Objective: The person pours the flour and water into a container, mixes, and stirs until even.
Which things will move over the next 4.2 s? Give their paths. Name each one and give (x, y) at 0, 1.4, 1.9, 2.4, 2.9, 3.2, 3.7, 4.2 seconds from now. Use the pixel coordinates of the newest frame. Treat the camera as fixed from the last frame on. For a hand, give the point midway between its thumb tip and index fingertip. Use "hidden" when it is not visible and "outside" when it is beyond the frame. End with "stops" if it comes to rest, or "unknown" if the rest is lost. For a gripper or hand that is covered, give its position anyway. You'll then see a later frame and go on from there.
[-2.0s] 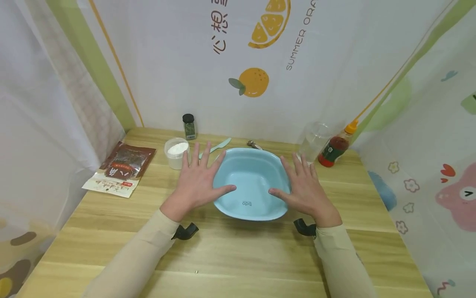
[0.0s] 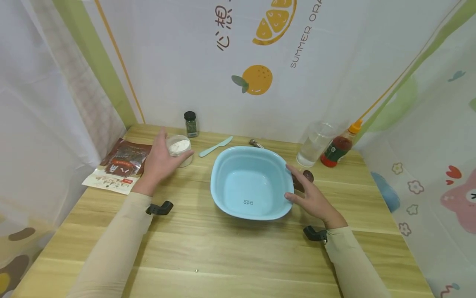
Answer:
small clear jar of flour: (180, 150) (180, 149) (182, 146) (196, 136) (211, 139) (220, 143) (231, 150) (240, 157)
left hand: (177, 138) (179, 147) (182, 143) (198, 135) (212, 140) (219, 144) (230, 150) (237, 158)

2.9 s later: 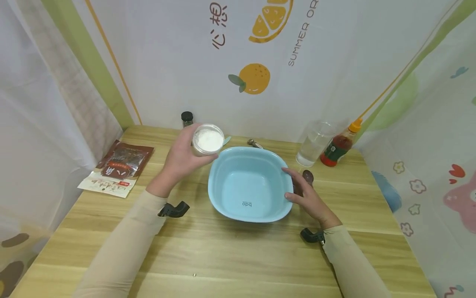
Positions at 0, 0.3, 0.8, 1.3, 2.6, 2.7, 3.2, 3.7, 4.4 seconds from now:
small clear jar of flour: (207, 140) (216, 144) (228, 151) (237, 159) (242, 163) stops
left hand: (209, 141) (216, 145) (227, 151) (235, 159) (241, 163) stops

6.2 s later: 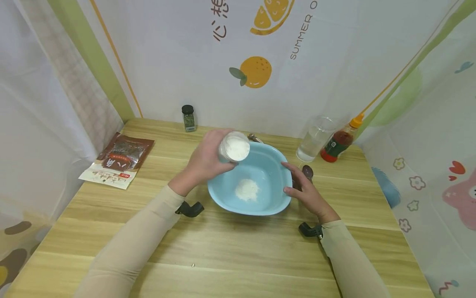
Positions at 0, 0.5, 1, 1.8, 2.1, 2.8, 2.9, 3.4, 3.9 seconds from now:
small clear jar of flour: (234, 147) (216, 139) (198, 135) (180, 143) (178, 145) stops
left hand: (235, 148) (219, 138) (201, 134) (179, 139) (177, 140) (176, 144) (176, 144) (171, 130) (187, 132)

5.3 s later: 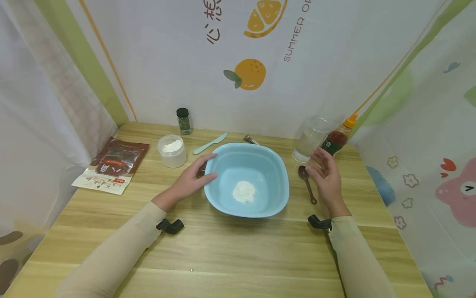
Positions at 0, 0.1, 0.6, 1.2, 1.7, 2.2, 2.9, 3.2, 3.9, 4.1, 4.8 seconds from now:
clear plastic cup of water: (310, 139) (310, 139) (310, 139) (311, 138) (311, 139) (311, 138) (310, 135) (309, 132) (300, 145) (298, 151) (294, 155)
right hand: (315, 158) (316, 156) (319, 148) (313, 135) (311, 133) (309, 132) (307, 131) (305, 129) (294, 143) (293, 149) (291, 157)

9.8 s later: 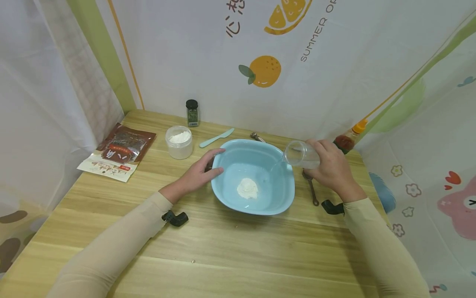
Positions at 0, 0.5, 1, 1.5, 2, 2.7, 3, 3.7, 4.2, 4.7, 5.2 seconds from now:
clear plastic cup of water: (302, 155) (301, 155) (300, 155) (303, 149) (314, 142) (319, 138) (317, 138) (313, 137) (311, 136) stops
right hand: (307, 156) (307, 156) (305, 155) (304, 151) (309, 141) (315, 133) (315, 132) (311, 131) (309, 132) (307, 132) (314, 136)

